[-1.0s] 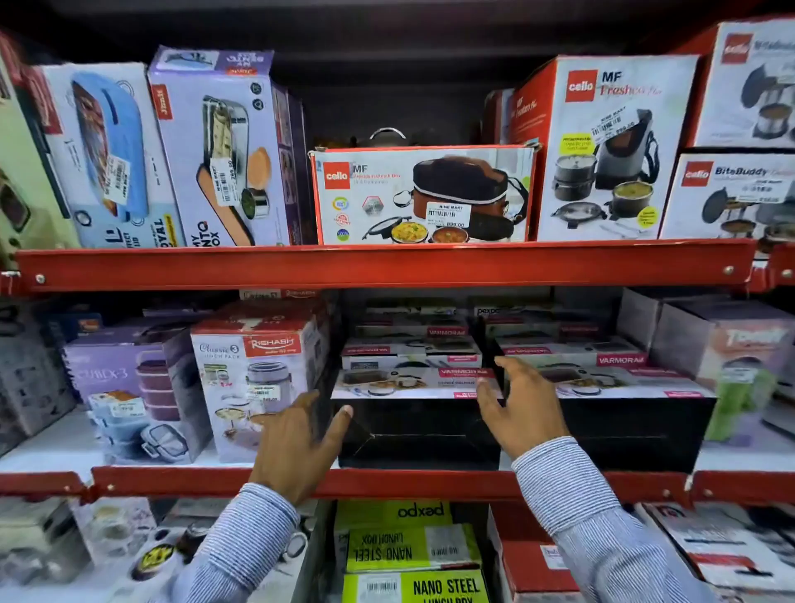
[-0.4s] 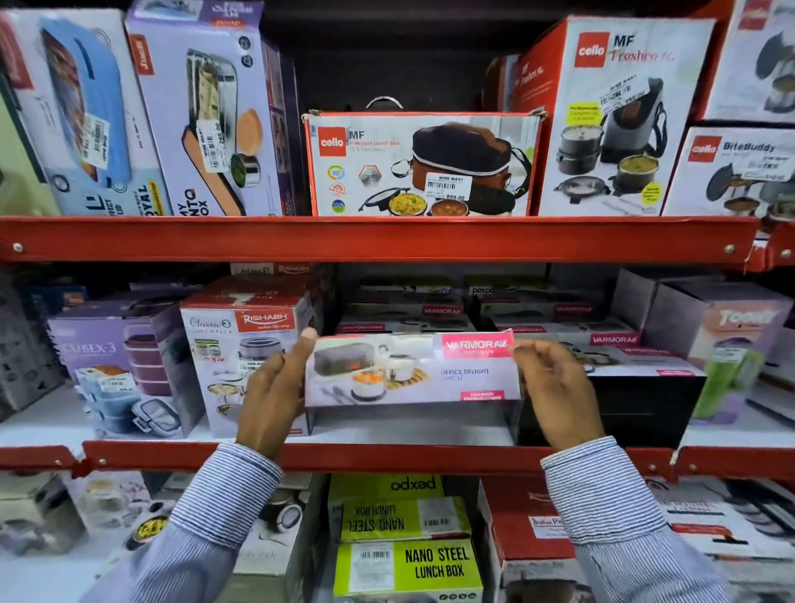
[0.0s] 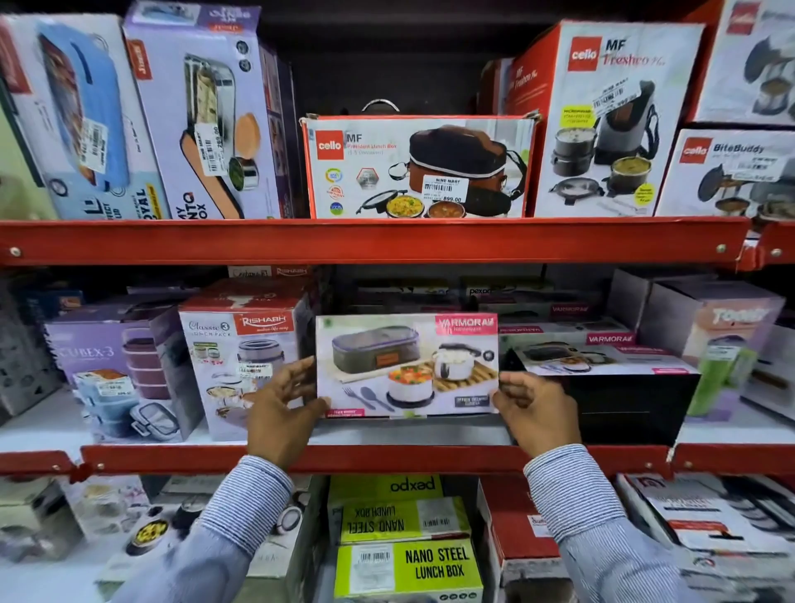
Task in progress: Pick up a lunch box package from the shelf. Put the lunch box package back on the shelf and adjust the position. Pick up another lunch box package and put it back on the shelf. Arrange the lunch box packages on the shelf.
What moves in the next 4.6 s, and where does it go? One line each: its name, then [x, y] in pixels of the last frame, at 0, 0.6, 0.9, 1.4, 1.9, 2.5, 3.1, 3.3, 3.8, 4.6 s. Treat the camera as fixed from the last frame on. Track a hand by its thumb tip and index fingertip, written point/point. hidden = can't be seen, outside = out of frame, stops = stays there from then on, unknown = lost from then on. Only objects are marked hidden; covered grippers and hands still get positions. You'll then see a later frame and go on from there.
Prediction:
Varmora lunch box package: [407, 364] [409, 396] stops
Varmora lunch box package: [602, 393] [602, 393] [602, 393] [602, 393] [627, 368] [590, 369] [582, 393] [583, 393] [588, 397] [598, 396]
left hand: [327, 407]/[317, 364] [325, 432]/[323, 404] [377, 392]/[377, 387] [577, 383]/[531, 354] [596, 346]/[564, 371] [542, 406]/[530, 371] [534, 421]/[504, 388] [535, 417]/[513, 395] [532, 423]/[518, 404] [496, 443]/[486, 422]
right hand: [492, 394]/[498, 378] [483, 434]/[488, 422] [554, 426]/[552, 409] [695, 392]/[707, 377] [733, 357]/[725, 363] [680, 405]/[682, 372] [667, 427]/[668, 398] [667, 426]/[664, 401] [675, 432]/[671, 408] [677, 429]/[674, 399]

